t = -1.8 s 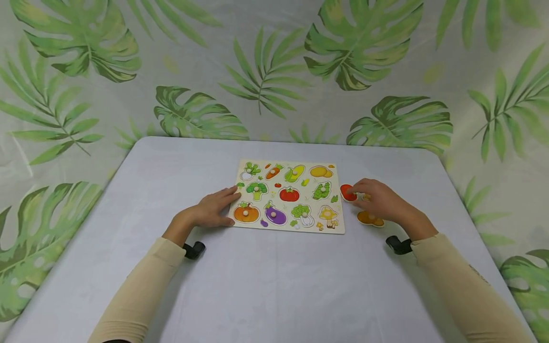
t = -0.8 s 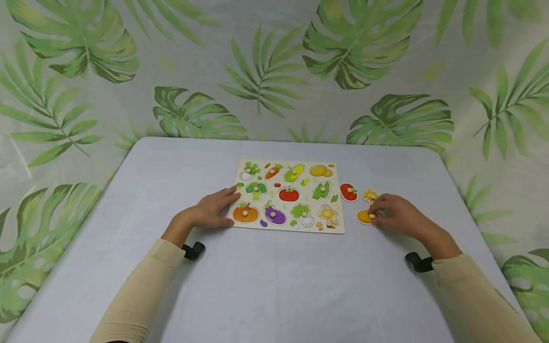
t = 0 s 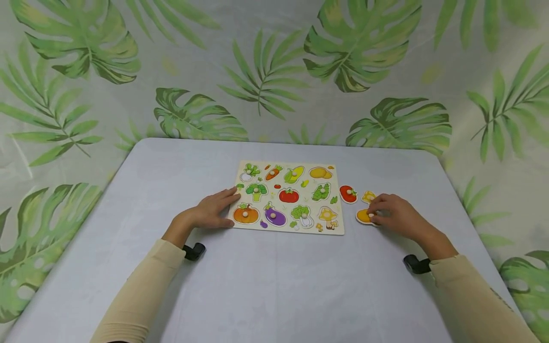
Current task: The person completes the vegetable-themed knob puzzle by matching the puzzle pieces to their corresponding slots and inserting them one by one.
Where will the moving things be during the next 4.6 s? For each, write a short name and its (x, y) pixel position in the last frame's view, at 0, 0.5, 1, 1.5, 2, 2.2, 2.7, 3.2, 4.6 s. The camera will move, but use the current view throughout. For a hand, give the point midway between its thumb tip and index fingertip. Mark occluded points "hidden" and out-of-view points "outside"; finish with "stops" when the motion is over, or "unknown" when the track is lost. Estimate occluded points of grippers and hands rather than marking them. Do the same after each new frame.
yellow-orange potato puzzle piece: (369, 217) (369, 209) (365, 199) (355, 185) (345, 177) (339, 174) (324, 172) stops
right hand: (371, 217) (372, 208) (367, 199) (358, 185) (347, 176) (340, 175) (328, 171) (325, 170) (322, 171)

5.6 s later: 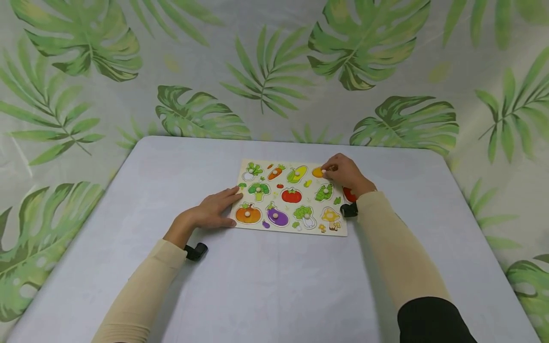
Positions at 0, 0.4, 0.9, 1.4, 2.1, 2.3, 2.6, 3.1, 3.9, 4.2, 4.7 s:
red tomato puzzle piece: (350, 194) (350, 194) (350, 194) (351, 193) (352, 195) (354, 197) (355, 197) (355, 196) (350, 190) (345, 187) (324, 183)
right hand: (325, 171) (336, 167) (356, 182) (354, 192) (354, 194) (355, 196) (356, 196) (357, 193) (351, 187) (347, 184) (326, 181)

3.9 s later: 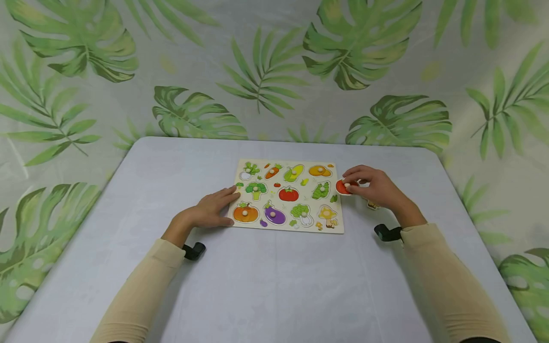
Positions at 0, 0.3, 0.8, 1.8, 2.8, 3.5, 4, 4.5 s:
red tomato puzzle piece: (346, 188) (341, 185) (320, 182) (288, 194) stops
right hand: (347, 185) (343, 183) (322, 180) (289, 192) (289, 192) (290, 192) (291, 192) (320, 189)

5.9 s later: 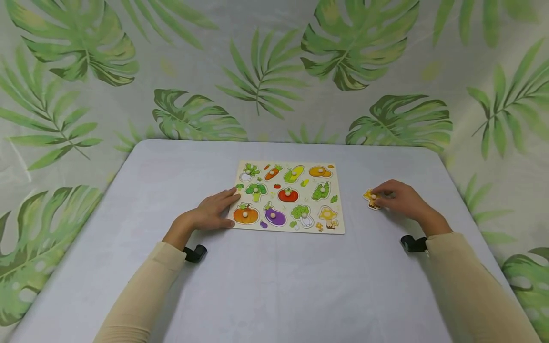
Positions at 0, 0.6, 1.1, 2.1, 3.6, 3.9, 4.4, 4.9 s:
yellow mushroom puzzle piece: (372, 198) (372, 199) (373, 199) (375, 197) (332, 214) (328, 218) stops
right hand: (375, 197) (374, 197) (374, 197) (376, 194) (333, 213) (328, 217) stops

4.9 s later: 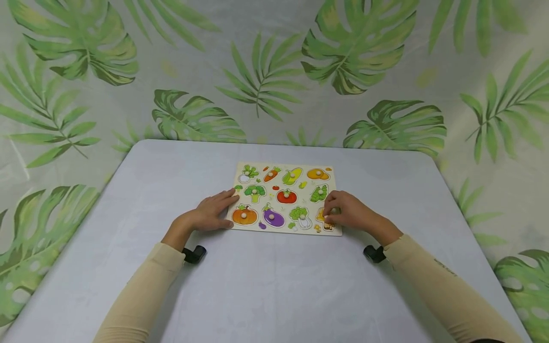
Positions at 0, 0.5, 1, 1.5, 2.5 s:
right hand: (327, 220) (327, 218) (354, 217) (364, 216) unknown

